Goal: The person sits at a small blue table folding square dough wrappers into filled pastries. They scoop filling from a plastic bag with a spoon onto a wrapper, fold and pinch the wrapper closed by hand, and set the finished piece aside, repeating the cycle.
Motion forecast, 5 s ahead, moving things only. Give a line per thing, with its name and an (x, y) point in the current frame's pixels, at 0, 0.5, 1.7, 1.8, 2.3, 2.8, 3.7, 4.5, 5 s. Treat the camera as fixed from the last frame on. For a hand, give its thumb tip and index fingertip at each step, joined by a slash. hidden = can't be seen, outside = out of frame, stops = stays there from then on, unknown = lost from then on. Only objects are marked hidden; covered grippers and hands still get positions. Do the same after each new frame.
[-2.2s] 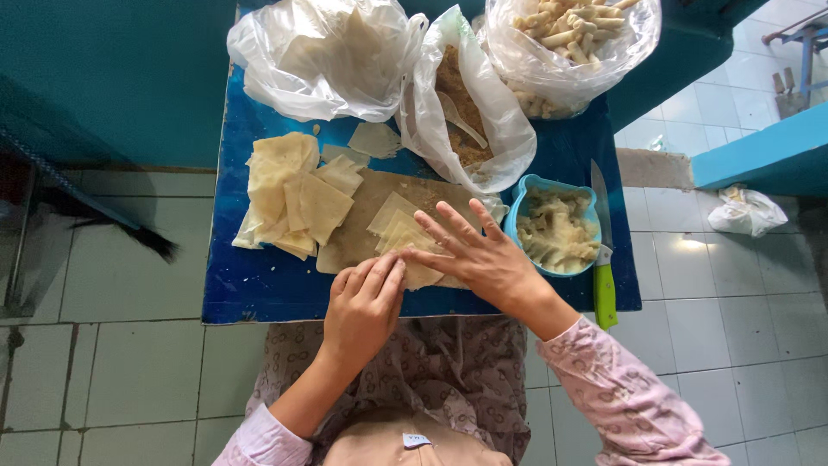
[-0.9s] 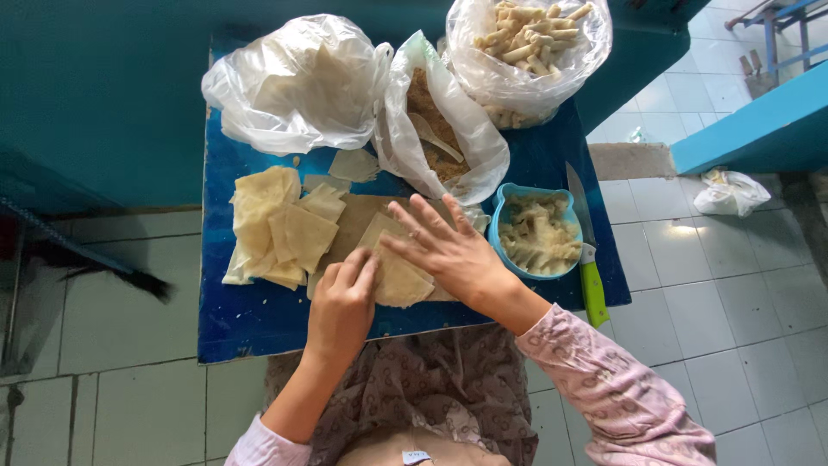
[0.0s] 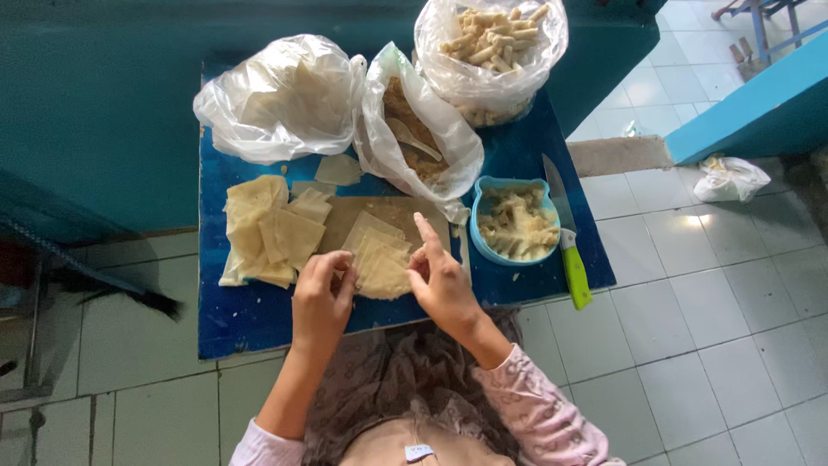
small plastic spoon: (411, 138) (411, 138) (419, 131) (417, 138) (414, 141) (447, 172) (445, 274) (425, 159) (425, 159)
square dough wrapper: (386, 276) (403, 275) (427, 274) (442, 269) (442, 269) (442, 269) (436, 272) (436, 264) (430, 258)
left hand: (353, 271)/(347, 258) (368, 268)/(353, 258) (408, 276)/(401, 268) (425, 266)/(422, 255) (417, 265)/(411, 256) (412, 269)/(406, 256) (416, 276)/(405, 247) (424, 277)/(422, 273) (423, 277)/(420, 261)
right hand: (411, 269)/(421, 210) (436, 271)/(450, 209) (440, 139)/(446, 84) (439, 135)/(450, 83) (443, 132)/(452, 99) (489, 169)/(505, 146) (478, 302)/(481, 295) (452, 288)/(463, 233) (436, 275)/(453, 226)

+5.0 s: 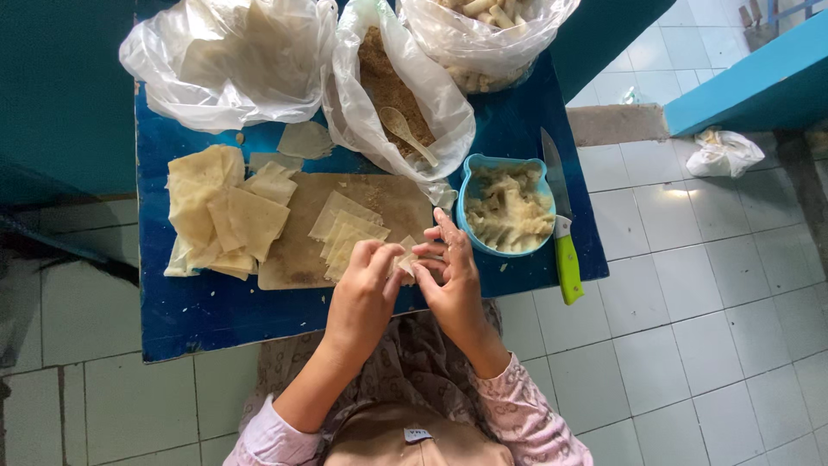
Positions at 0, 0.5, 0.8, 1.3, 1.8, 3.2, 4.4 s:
square dough wrapper: (408, 256) (409, 256) (413, 254) (413, 249) (412, 248) (415, 257) (431, 119)
left hand: (401, 271)/(398, 253) (395, 287)/(400, 267) (398, 282)/(403, 268) (399, 273)/(398, 263) (402, 254)/(391, 251) (375, 277)/(385, 237) (280, 246)/(273, 222)
right hand: (416, 267)/(436, 213) (418, 281)/(428, 244) (416, 267)/(446, 219) (413, 267)/(427, 218) (414, 257)/(438, 201) (419, 271)/(433, 235) (456, 134)/(461, 78)

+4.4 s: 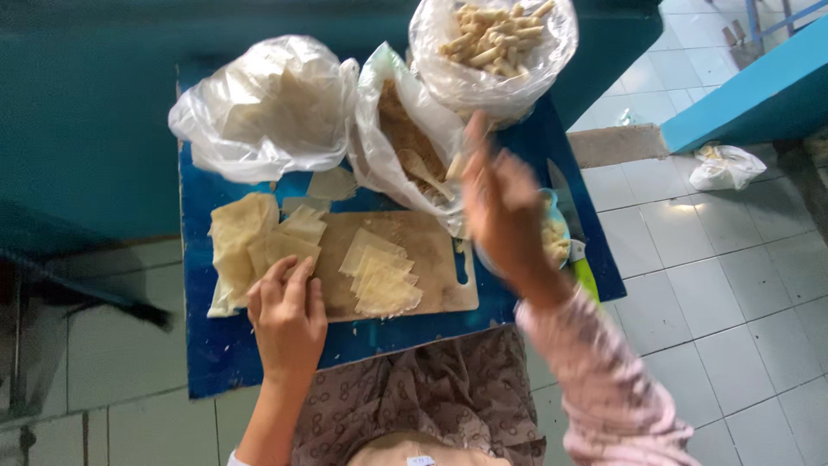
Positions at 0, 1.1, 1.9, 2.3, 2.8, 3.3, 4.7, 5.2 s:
small plastic spoon: (424, 175) (424, 175) (422, 167) (424, 156) (452, 258) (461, 306) (384, 105) (384, 105)
square dough wrapper: (389, 295) (425, 297) (438, 294) (438, 294) (438, 294) (437, 296) (434, 290) (433, 287)
left hand: (314, 284)/(308, 262) (339, 313)/(361, 285) (421, 318)/(406, 311) (423, 316)/(415, 307) (418, 305)/(406, 289) (422, 302)/(413, 287) (434, 305)/(426, 303) (436, 304)/(433, 285)
right hand: (474, 174)/(479, 129) (459, 306)/(433, 273) (441, 181)/(442, 173) (454, 164)/(451, 163) (504, 274)/(498, 271) (501, 337)/(499, 328) (453, 287)/(457, 280) (440, 298)/(443, 276)

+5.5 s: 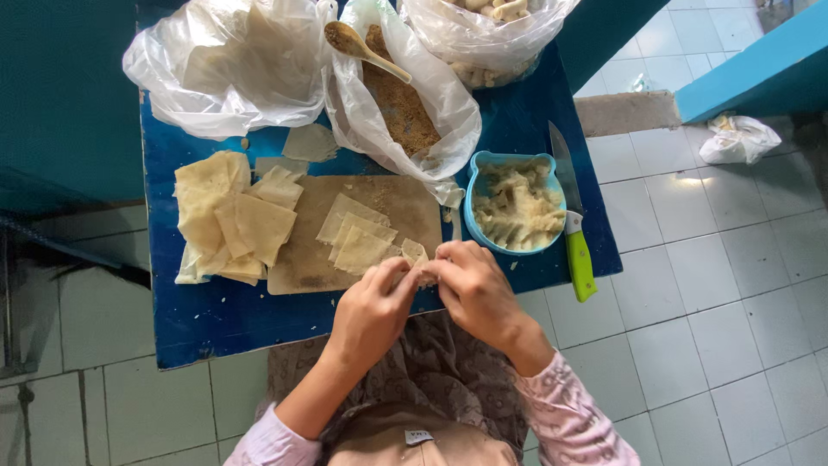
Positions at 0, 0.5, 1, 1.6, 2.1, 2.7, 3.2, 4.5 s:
square dough wrapper: (415, 258) (418, 260) (423, 260) (423, 259) (417, 264) (419, 265) (426, 272) (420, 249)
left hand: (409, 288)/(416, 270) (407, 292)/(416, 272) (413, 282)/(411, 271) (420, 276)/(409, 267) (411, 275)/(402, 270) (400, 290)/(406, 265) (394, 290)/(409, 252) (376, 271)/(386, 218)
right hand: (438, 280)/(427, 267) (431, 273)/(435, 270) (424, 273)/(430, 272) (426, 276)/(430, 272) (427, 273)/(432, 268) (426, 281)/(428, 271) (423, 277)/(429, 257) (426, 263)/(449, 226)

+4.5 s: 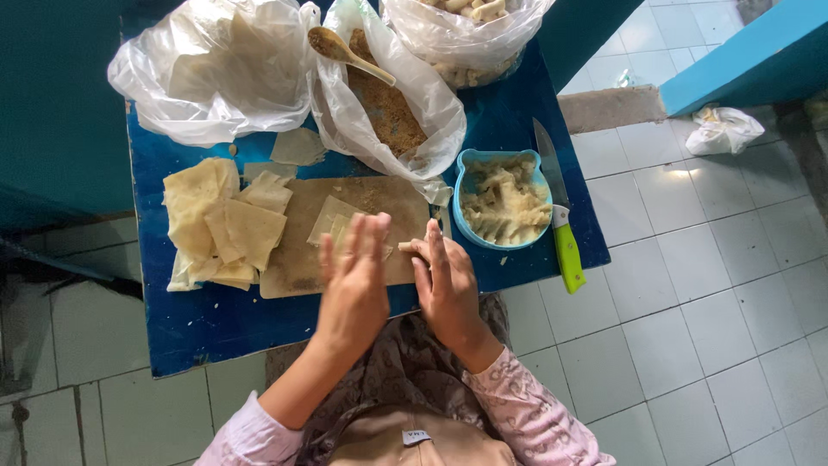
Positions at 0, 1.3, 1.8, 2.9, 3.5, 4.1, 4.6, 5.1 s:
small plastic spoon: (347, 54) (347, 54) (347, 54) (397, 120) (424, 152) (427, 259) (423, 198) (342, 87)
square dough wrapper: hidden (344, 255) (408, 252) stops
left hand: (368, 270)/(375, 218) (315, 253)/(311, 209) (326, 254)/(318, 213) (392, 275)/(378, 270) (389, 275)/(381, 270) (393, 264)/(384, 262) (393, 265)/(382, 263) (395, 263)/(388, 251)
right hand: (416, 261)/(436, 223) (367, 269)/(331, 240) (430, 232)/(430, 192) (421, 111)/(413, 114) (471, 150)/(456, 148) (457, 284)/(453, 270) (440, 228)/(445, 219) (430, 255)/(438, 252)

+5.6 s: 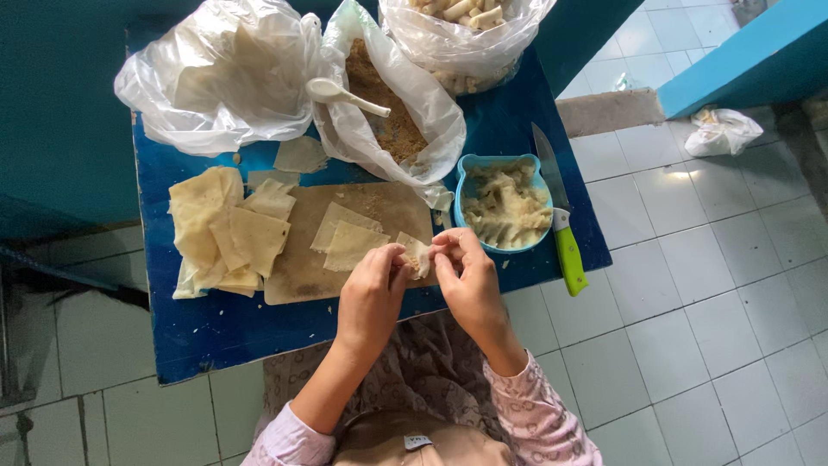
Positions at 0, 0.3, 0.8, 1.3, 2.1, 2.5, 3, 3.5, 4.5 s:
left hand: (408, 267)/(399, 250) (408, 267)/(398, 245) (408, 268)/(403, 245) (406, 264)/(404, 243) (407, 269)/(405, 240) (405, 270)/(407, 254) (408, 287)/(411, 265) (409, 259)/(400, 253) (406, 277)/(401, 269)
right hand: (434, 254)/(439, 241) (417, 258)/(428, 234) (423, 265)/(437, 234) (415, 268)/(427, 223) (421, 267)/(452, 219) (424, 271)/(449, 222) (425, 271)/(428, 234) (420, 258)/(440, 205) (419, 278)/(420, 228)

